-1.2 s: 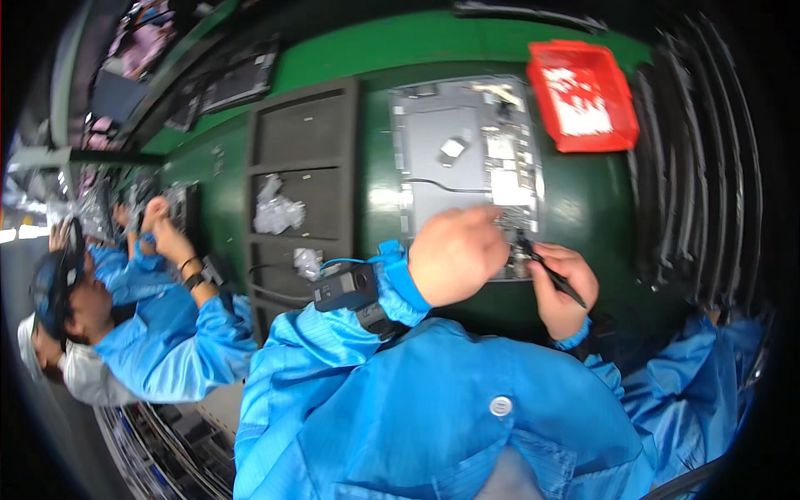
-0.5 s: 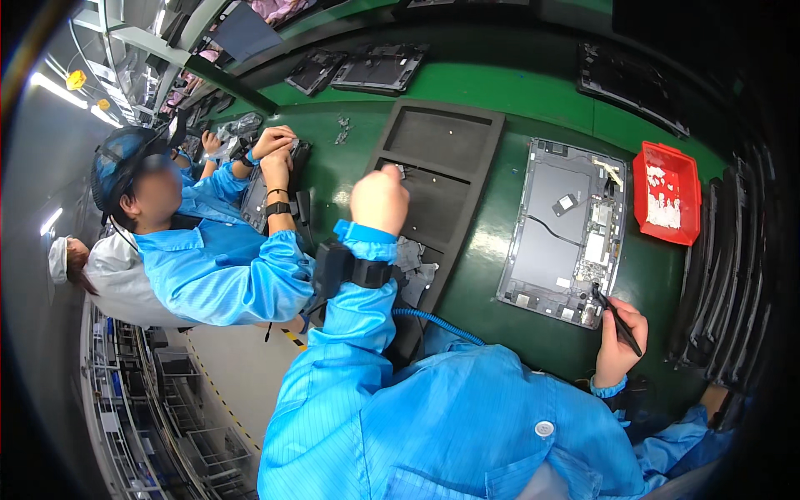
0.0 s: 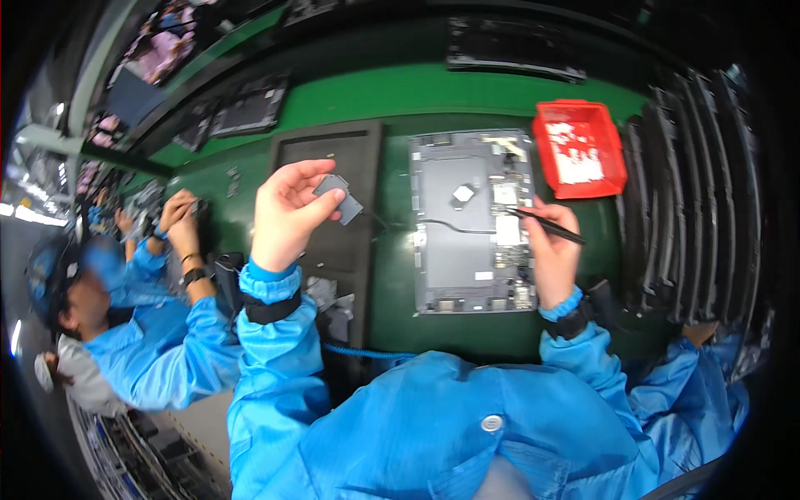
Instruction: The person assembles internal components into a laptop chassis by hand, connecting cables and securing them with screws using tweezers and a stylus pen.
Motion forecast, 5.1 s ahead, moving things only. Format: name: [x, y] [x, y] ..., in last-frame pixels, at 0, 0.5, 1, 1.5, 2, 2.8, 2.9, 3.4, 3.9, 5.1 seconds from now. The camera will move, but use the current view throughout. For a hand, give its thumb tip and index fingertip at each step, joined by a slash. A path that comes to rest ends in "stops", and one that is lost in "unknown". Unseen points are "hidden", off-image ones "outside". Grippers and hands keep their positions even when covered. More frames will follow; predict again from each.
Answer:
open gray laptop chassis with circuit board: [474, 222] [474, 222] [474, 222] [474, 222] [474, 222] [474, 222] [474, 222] [474, 222] [474, 222] [461, 51]
black tweezers: [546, 225] [541, 223] [530, 220] [547, 212] [551, 212] [551, 215] [550, 215] [541, 225] [546, 218] [570, 97]
small flat gray component with cable: [339, 199] [475, 138] [481, 150] [480, 150] [481, 150] [489, 153] [488, 153] [490, 154] [491, 147] hidden
left hand: [337, 192]/[331, 163] [487, 145]/[483, 122] [491, 161]/[487, 144] [491, 160]/[487, 144] [493, 161]/[487, 145] [500, 166]/[491, 150] [499, 166]/[490, 151] [498, 178]/[482, 147] [489, 185]/[470, 129] [352, 27]/[363, 42]
right hand: [525, 222]/[537, 213] [520, 214]/[534, 208] [514, 211]/[529, 209] [529, 209]/[541, 205] [532, 206]/[543, 206] [531, 205]/[543, 206] [531, 204]/[543, 206] [521, 207]/[532, 209] [525, 207]/[537, 206] [559, 72]/[568, 75]

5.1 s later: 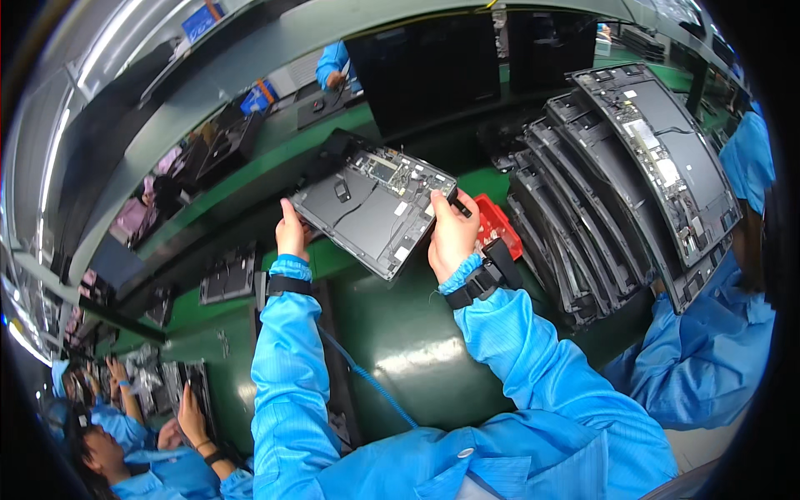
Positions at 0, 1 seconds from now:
open gray laptop chassis with circuit board: [371, 204] [335, 281]
black laptop chassis panel: [335, 150] [400, 177]
left hand: [291, 200]/[302, 209] [273, 234]/[277, 244]
right hand: [442, 192]/[454, 188] [434, 147]/[452, 145]

